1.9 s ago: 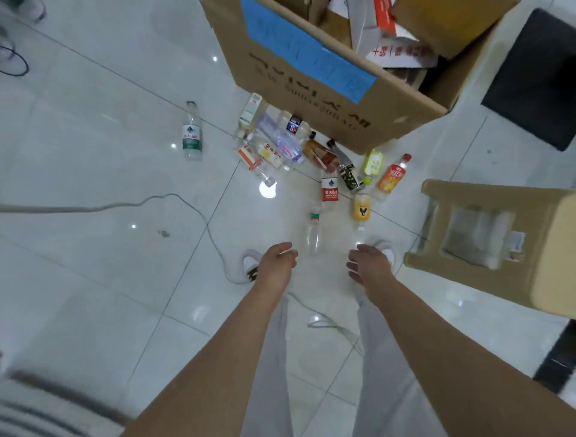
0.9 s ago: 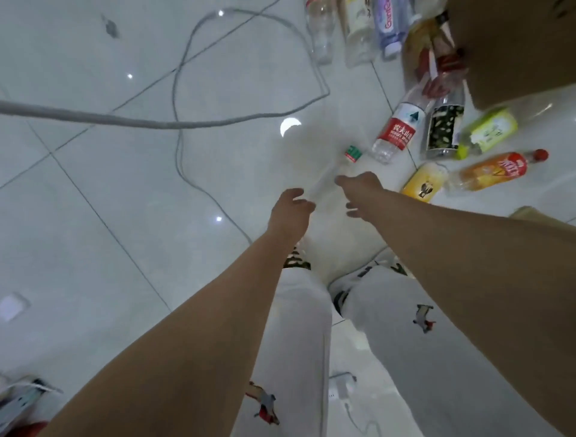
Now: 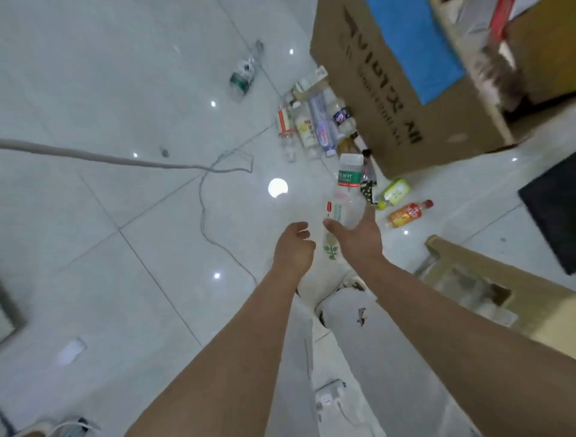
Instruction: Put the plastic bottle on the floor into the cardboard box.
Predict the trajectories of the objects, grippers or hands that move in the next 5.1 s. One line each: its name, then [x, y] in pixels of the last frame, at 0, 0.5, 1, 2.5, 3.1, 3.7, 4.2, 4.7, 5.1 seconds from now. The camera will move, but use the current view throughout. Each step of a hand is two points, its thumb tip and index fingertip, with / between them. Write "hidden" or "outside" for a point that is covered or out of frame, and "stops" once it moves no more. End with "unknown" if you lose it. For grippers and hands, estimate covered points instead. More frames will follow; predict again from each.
yellow-label bottle with white cap: [363, 228] [363, 228] [363, 228] [363, 228] [363, 228] [363, 228] [363, 228] [358, 236] [372, 252]

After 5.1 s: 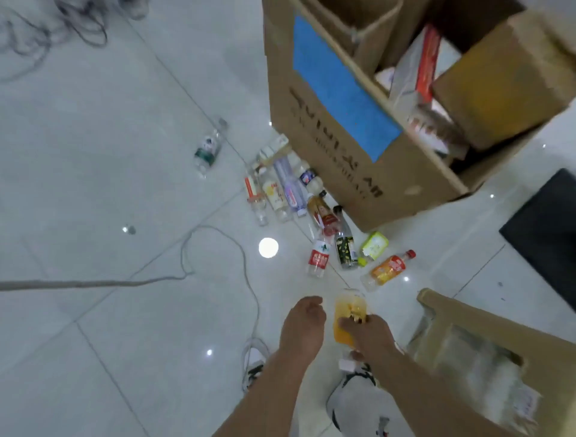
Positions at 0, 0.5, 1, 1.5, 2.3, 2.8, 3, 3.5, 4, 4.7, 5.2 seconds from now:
iced tea bottle with orange label and red cap: [388, 269] [388, 269] [388, 269] [388, 269] [388, 269] [388, 269] [388, 269] [388, 269] [388, 269] [382, 265] [392, 253]

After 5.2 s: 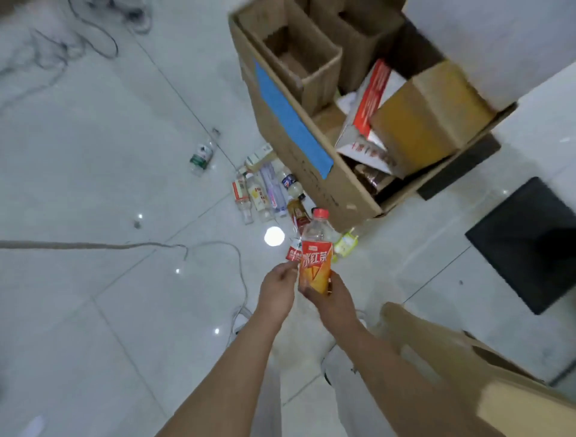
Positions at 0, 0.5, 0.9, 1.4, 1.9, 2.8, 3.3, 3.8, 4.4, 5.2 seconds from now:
iced tea bottle with orange label and red cap: [316, 259] hidden hidden hidden outside outside stops

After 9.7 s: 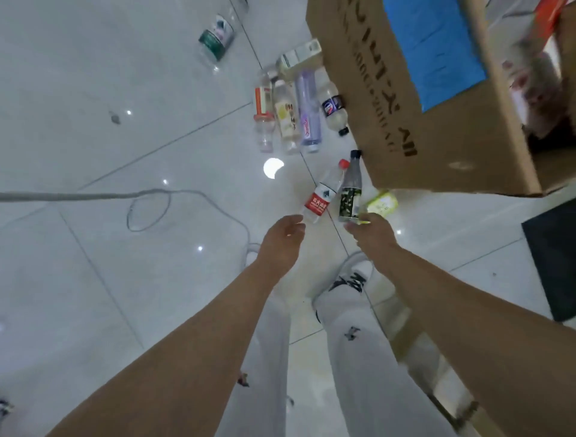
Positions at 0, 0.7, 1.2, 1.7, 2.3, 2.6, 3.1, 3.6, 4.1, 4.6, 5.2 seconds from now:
water bottle with red and white label: [322, 196] [318, 190] [320, 131] hidden hidden hidden hidden hidden hidden hidden hidden
left hand: [299, 234]/[303, 222] [275, 209]/[278, 201] [267, 160]/[274, 143] unknown
right hand: [339, 223]/[353, 220] [304, 192]/[319, 194] [296, 151]/[319, 138] unknown

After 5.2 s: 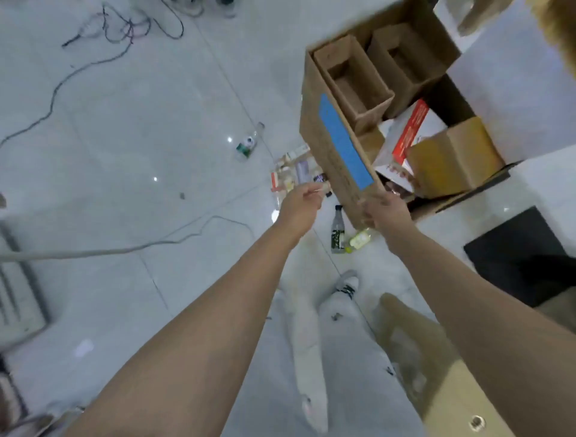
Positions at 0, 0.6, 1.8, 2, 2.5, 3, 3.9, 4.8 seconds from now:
clear bottle with lime green label: [361, 239] [361, 239] [341, 191] outside hidden hidden outside outside
left hand: [322, 195]/[322, 188] [329, 256]/[330, 254] [313, 194]/[313, 183] [366, 14]/outside unknown
right hand: [358, 204]/[364, 201] [344, 248]/[348, 253] [332, 216]/[348, 209] [393, 41]/[435, 28] unknown

